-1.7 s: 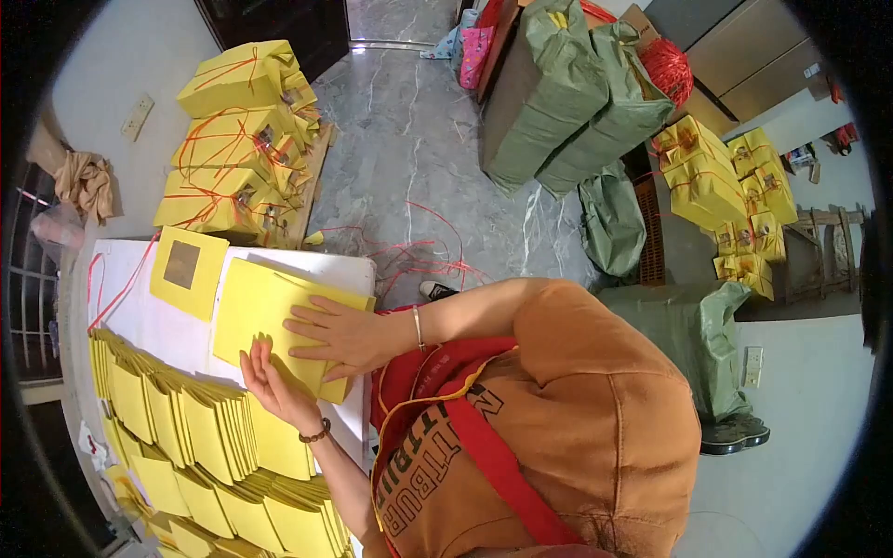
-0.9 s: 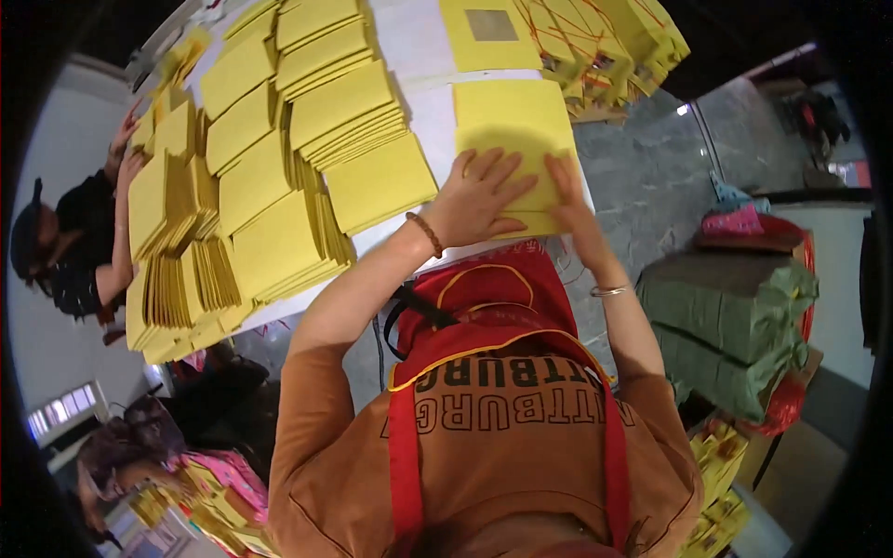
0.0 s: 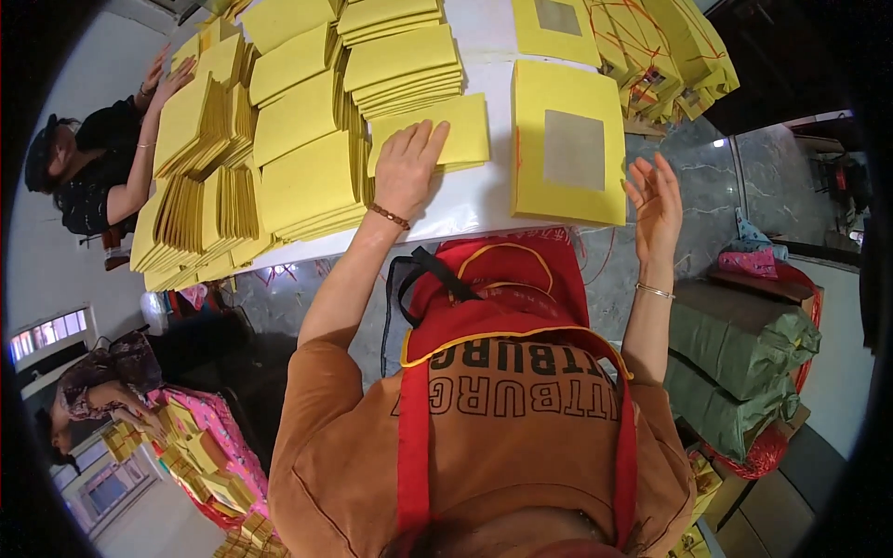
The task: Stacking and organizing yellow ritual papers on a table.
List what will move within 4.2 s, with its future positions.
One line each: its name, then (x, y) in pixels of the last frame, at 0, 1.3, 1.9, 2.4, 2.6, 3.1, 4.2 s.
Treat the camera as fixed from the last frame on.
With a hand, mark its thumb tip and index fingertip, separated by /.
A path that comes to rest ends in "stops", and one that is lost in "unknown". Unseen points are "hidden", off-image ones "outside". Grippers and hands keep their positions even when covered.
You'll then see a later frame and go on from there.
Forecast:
left hand: (430, 155)/(445, 124) (448, 158)/(443, 135) (550, 149)/(562, 136) (579, 134)/(578, 130) (581, 137)/(579, 130) (569, 130)/(572, 135) (501, 135)/(499, 116)
right hand: (663, 174)/(654, 155) (615, 179)/(623, 162) (608, 190)/(617, 172) (583, 190)/(602, 158) (571, 194)/(594, 159) (608, 157)/(618, 136) (607, 169)/(619, 143)

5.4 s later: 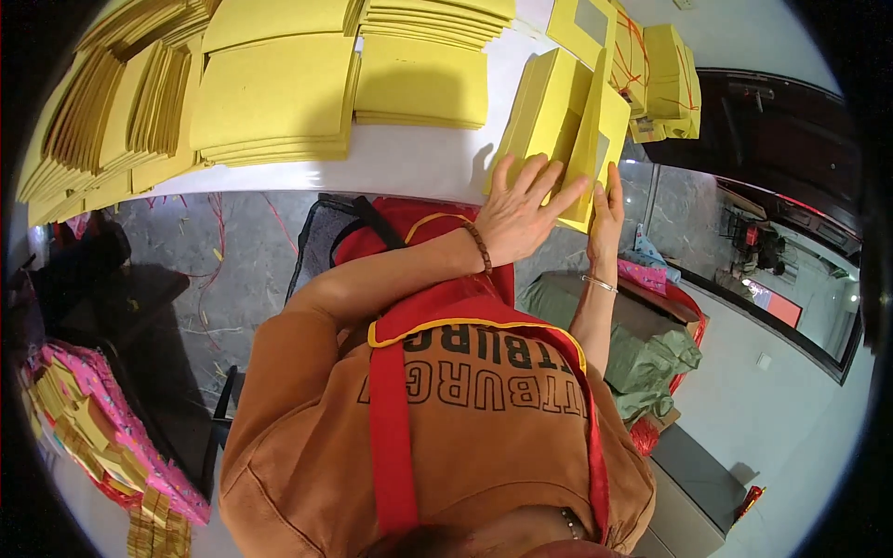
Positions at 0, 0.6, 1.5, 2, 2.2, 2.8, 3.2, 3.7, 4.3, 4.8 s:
left hand: (550, 222)/(579, 179) (555, 224)/(581, 186) (564, 233)/(596, 215) (529, 228)/(553, 197) (511, 215)/(533, 178) (526, 200)/(542, 162) (548, 218)/(565, 186) (539, 222)/(561, 193) (535, 179)/(535, 132) (540, 185)/(557, 159)
right hand: (599, 186)/(610, 165) (600, 186)/(610, 165) (594, 187)/(610, 166) (597, 188)/(604, 167) (595, 188)/(601, 167) (588, 189)/(585, 165) (588, 190)/(585, 166) (588, 153)/(572, 147) (576, 149)/(564, 145) (576, 147)/(564, 148)

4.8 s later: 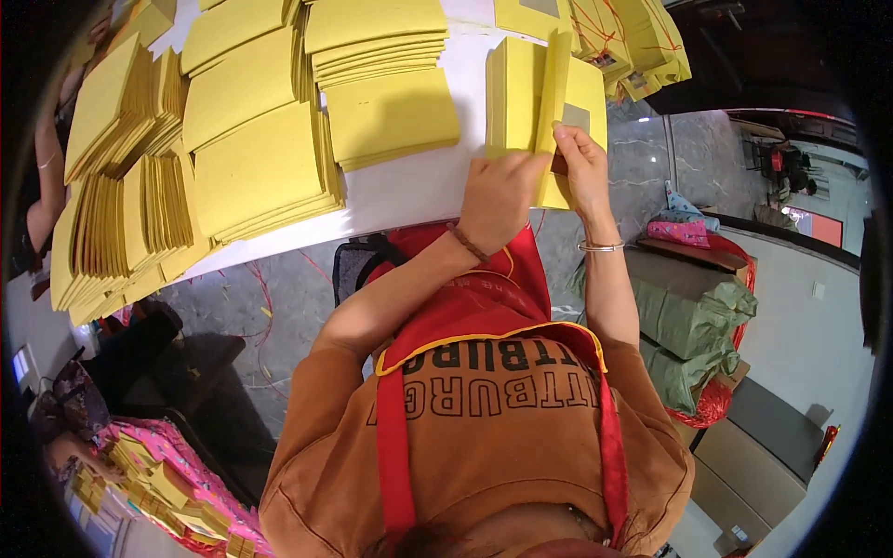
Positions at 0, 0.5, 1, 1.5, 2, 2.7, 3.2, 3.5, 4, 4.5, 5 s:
left hand: (530, 179)/(538, 149) (539, 191)/(531, 144) (550, 195)/(546, 147) (563, 217)/(580, 182) (559, 196)/(564, 154) (512, 148)/(506, 112) (524, 146)/(526, 134) (541, 157)/(539, 140) (555, 192)/(561, 165) (536, 192)/(542, 158) (537, 192)/(541, 150)
right hand: (556, 130)/(547, 134) (555, 131)/(551, 133) (556, 130)/(554, 133) (560, 129)/(562, 137) (563, 126)/(559, 136) (563, 132)/(551, 133) (565, 134)/(555, 134) (565, 134)/(557, 136) (557, 129)/(551, 120) (564, 128)/(555, 117) (571, 132)/(561, 117)

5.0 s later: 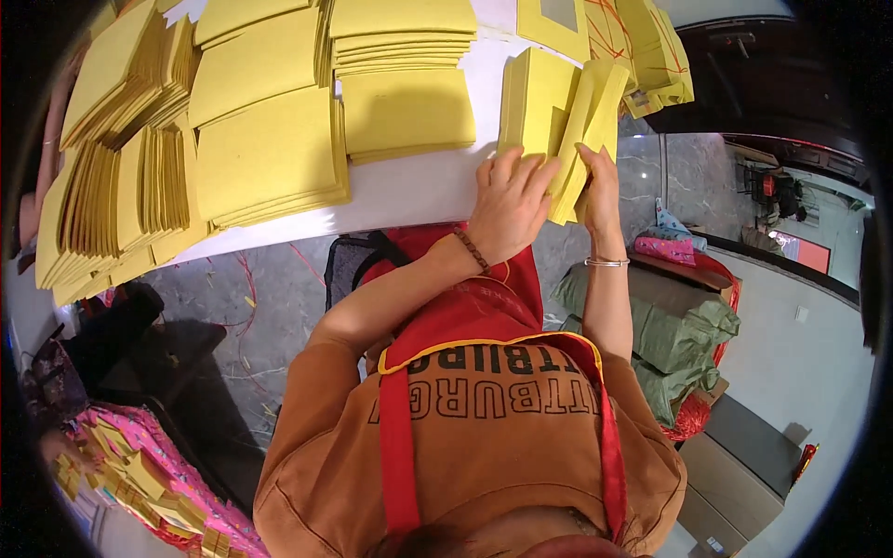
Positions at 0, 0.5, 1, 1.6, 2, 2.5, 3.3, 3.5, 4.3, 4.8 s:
stack of yellow ritual papers with silver foil square: (558, 131) (559, 129) (555, 129) (556, 134) (564, 135) (573, 151) (576, 136) (589, 137) (582, 140) (570, 138)
left hand: (546, 202)/(554, 162) (557, 209)/(575, 181) (577, 228)/(595, 198) (559, 240)/(583, 221) (545, 202)/(563, 178) (526, 155)/(538, 135) (576, 144)/(575, 138) (591, 139)/(579, 129) (579, 137)/(573, 140) (576, 134)/(572, 140)
right hand: (582, 147)/(574, 130) (584, 148)/(576, 129) (591, 146)/(578, 133) (580, 145)/(570, 148) (591, 141)/(566, 144) (629, 179)/(620, 174) (590, 192)/(606, 174) (582, 194)/(611, 171) (576, 198)/(607, 170) (620, 173)/(622, 151)

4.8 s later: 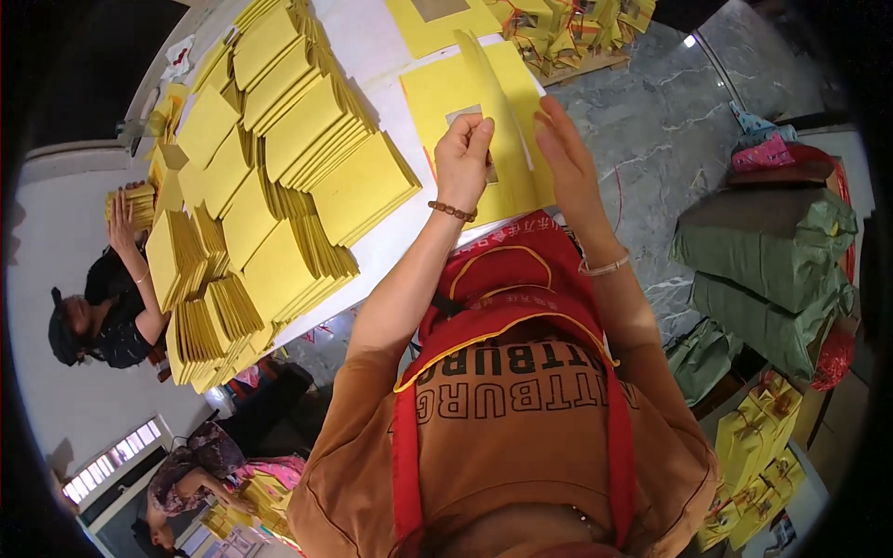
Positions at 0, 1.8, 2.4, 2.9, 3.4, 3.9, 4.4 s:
left hand: (486, 122)/(493, 127) (490, 123)/(494, 117) (483, 122)/(483, 124) (491, 126)/(487, 106) (498, 127)/(491, 108) (480, 124)/(478, 105) (490, 123)/(488, 108)
right hand: (540, 133)/(545, 102) (495, 158)/(504, 110) (503, 153)/(508, 110) (496, 161)/(507, 109) (498, 166)/(509, 111) (503, 157)/(508, 112) (488, 175)/(505, 112)

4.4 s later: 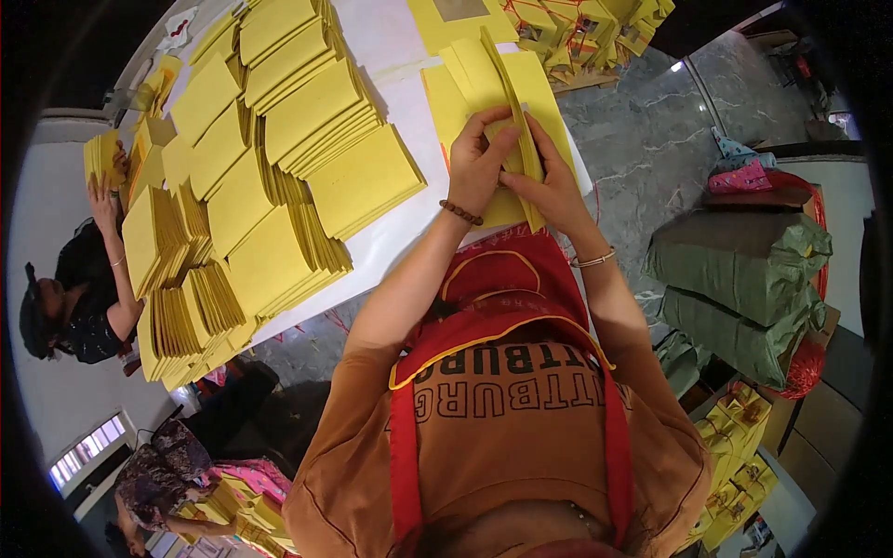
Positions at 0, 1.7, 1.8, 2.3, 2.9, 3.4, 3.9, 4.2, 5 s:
left hand: (512, 128)/(508, 113) (508, 130)/(502, 110) (508, 131)/(502, 111) (499, 125)/(488, 95) (510, 129)/(500, 105) (497, 132)/(494, 118) (515, 136)/(498, 104) stops
right hand: (504, 178)/(523, 119) (502, 183)/(519, 119) (502, 183)/(519, 119) (508, 172)/(520, 120) (503, 182)/(519, 119) (518, 165)/(521, 124) (503, 180)/(519, 119) (500, 188)/(520, 120) (510, 176)/(520, 120)

